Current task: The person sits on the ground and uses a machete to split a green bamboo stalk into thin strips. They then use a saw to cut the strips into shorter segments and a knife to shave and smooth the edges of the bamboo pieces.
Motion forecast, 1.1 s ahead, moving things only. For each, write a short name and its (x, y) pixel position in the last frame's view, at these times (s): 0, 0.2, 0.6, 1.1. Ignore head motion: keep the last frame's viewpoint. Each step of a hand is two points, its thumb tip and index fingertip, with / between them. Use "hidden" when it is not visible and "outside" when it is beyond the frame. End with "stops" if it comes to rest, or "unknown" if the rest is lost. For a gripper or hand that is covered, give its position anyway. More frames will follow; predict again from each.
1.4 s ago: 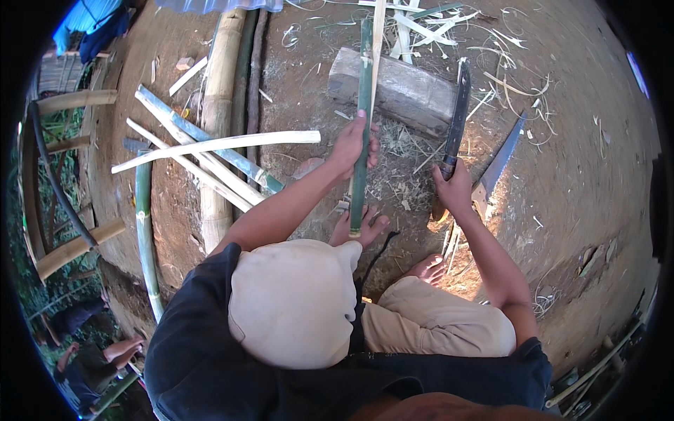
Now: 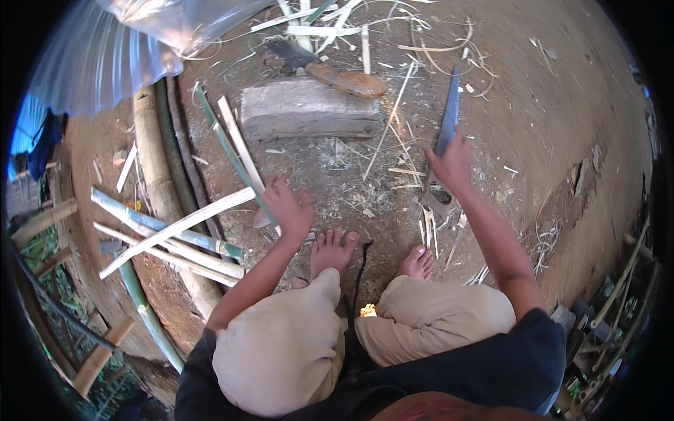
hand saw with blue blade: (447, 137) (442, 148) (438, 156) (432, 109)
left hand: (301, 189)/(284, 174) (328, 188)/(319, 172) (237, 213)/(246, 205) (212, 240)/(199, 244)
right hand: (431, 145)/(455, 125) (421, 201)/(444, 175) (429, 201)/(437, 192) (433, 127)/(443, 120)

